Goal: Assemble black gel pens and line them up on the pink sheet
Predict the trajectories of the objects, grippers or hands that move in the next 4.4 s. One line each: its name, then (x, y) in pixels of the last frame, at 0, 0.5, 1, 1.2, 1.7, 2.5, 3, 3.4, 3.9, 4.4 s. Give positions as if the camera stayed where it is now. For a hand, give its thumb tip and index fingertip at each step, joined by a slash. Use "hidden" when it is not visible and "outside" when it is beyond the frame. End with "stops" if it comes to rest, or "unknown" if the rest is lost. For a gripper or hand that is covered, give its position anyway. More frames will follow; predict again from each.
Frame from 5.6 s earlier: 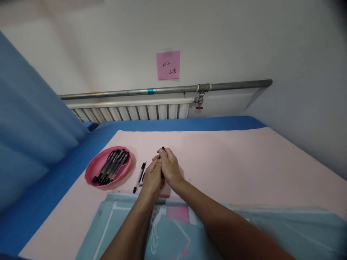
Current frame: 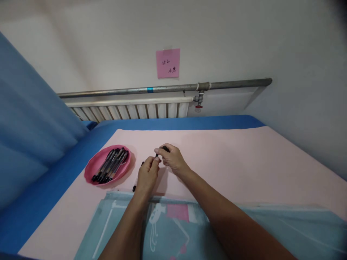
black gel pen with clear barrel: (156, 158) (156, 158) (157, 158) (159, 159) (163, 163) (161, 161) (162, 176) (158, 179) (155, 178) (155, 178)
thin black ink refill: hidden hidden hidden (163, 152) (173, 148) (176, 173) (180, 175) (171, 176) (167, 177) (165, 177)
right hand: (156, 149)/(159, 151) (156, 150)/(159, 153) (158, 148)/(158, 151) (163, 143)/(163, 146) (179, 134)/(180, 137) (163, 153)/(165, 155) (165, 158)/(169, 157) (161, 160)/(164, 162) stops

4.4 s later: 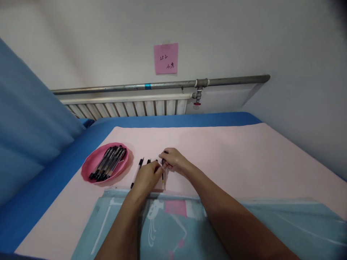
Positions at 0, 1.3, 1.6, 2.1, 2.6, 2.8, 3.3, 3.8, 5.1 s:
thin black ink refill: (163, 174) (155, 174) (154, 176) (154, 176) (154, 176) hidden hidden hidden hidden
clear and black pen cap: hidden hidden hidden (161, 163) (158, 172) stops
black gel pen with clear barrel: hidden hidden hidden hidden hidden hidden hidden (119, 150) (156, 157)
clear and black pen cap: hidden hidden hidden hidden hidden hidden hidden (121, 144) (158, 150)
left hand: (163, 166)/(162, 172) (147, 161)/(145, 166) (147, 161)/(145, 166) (148, 162)/(146, 167) (148, 162)/(147, 167) (146, 161)/(145, 165) (119, 160)/(117, 158) (121, 153)/(120, 154) (161, 155)/(162, 161)
right hand: (158, 156)/(161, 158) (156, 163)/(157, 165) (158, 173)/(159, 174) (164, 173)/(162, 173) (163, 173)/(158, 171) (161, 173)/(156, 171) (164, 162)/(162, 161) (166, 162)/(163, 162) (158, 145)/(157, 153)

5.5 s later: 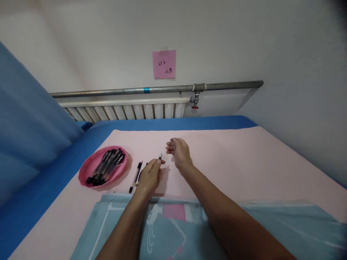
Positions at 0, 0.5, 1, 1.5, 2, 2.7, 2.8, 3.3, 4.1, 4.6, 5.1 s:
black gel pen with clear barrel: (159, 160) (152, 161) (153, 160) (152, 161) (152, 160) (151, 160) (151, 160) (152, 161) (155, 162) (158, 164) (163, 170)
thin black ink refill: hidden hidden hidden hidden hidden hidden hidden hidden (157, 155) (162, 154) (165, 161)
left hand: (161, 160)/(164, 163) (156, 157)/(156, 165) (155, 157)/(157, 163) (155, 158)/(157, 163) (155, 158)/(156, 164) (155, 158)/(156, 164) (155, 158)/(156, 164) (155, 159)/(156, 166) (157, 160)/(159, 166) (161, 163)/(162, 169) (166, 169)/(167, 176)
right hand: (173, 139)/(171, 140) (152, 152)/(154, 156) (153, 151)/(153, 154) (151, 152)/(153, 155) (151, 153)/(153, 155) (151, 153)/(152, 155) (151, 153)/(153, 155) (151, 153)/(153, 156) (159, 147)/(159, 149) (165, 142)/(165, 144) unknown

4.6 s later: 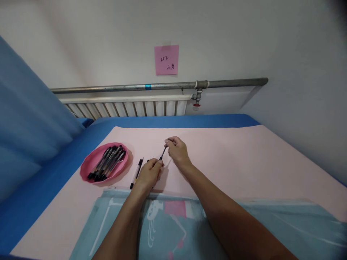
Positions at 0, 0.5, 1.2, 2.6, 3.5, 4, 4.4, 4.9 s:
black gel pen with clear barrel: (159, 161) (164, 167) (172, 185) (164, 172) (162, 179) (161, 180) (161, 177) (159, 176)
thin black ink refill: (164, 151) (167, 158) (170, 167) (170, 166) (165, 174) (164, 175) (163, 175) (162, 172)
left hand: (162, 160)/(163, 166) (168, 166)/(168, 172) (169, 167)/(170, 171) (161, 170)/(160, 174) (149, 165)/(148, 168) (157, 174)/(155, 172) (159, 171)/(160, 172) (161, 174)/(161, 174)

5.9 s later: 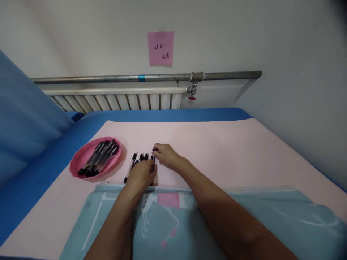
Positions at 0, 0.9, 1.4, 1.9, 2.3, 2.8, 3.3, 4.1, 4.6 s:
black gel pen with clear barrel: hidden hidden hidden hidden hidden hidden hidden (138, 143) (164, 155)
left hand: (156, 165)/(154, 169) (144, 160)/(144, 162) (145, 160)/(144, 163) (142, 160)/(141, 162) (137, 156)/(136, 159) (99, 150)/(101, 149) (112, 152)/(107, 149) (138, 146)/(140, 148) (167, 154)/(168, 162)
right hand: (154, 153)/(153, 154) (158, 167)/(160, 169) (158, 165)/(158, 165) (161, 168)/(156, 165) (161, 172)/(158, 176) (162, 166)/(158, 169) (163, 164)/(160, 170) (162, 148)/(159, 149) (166, 146)/(163, 154)

